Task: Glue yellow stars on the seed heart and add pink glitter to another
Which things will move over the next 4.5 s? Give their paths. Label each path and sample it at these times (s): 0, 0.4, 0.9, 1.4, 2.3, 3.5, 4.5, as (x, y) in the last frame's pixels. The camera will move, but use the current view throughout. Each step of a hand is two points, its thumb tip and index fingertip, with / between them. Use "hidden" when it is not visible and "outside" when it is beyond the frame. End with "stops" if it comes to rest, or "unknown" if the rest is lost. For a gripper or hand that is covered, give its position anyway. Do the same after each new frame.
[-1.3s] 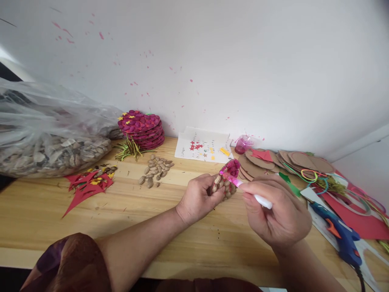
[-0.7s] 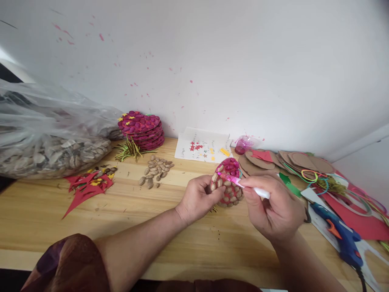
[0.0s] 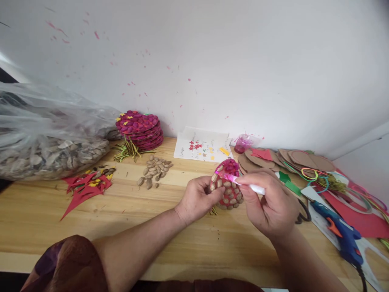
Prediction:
pink and white glitter pen: (241, 182) (245, 179) (249, 173) (246, 174) (244, 175) (240, 179) (242, 178)
right hand: (242, 185)/(240, 182) (245, 181)/(243, 177) (249, 176)/(246, 171) (248, 174)/(245, 171) (245, 177)/(243, 172) (240, 180)/(238, 177) (242, 178)/(240, 175)

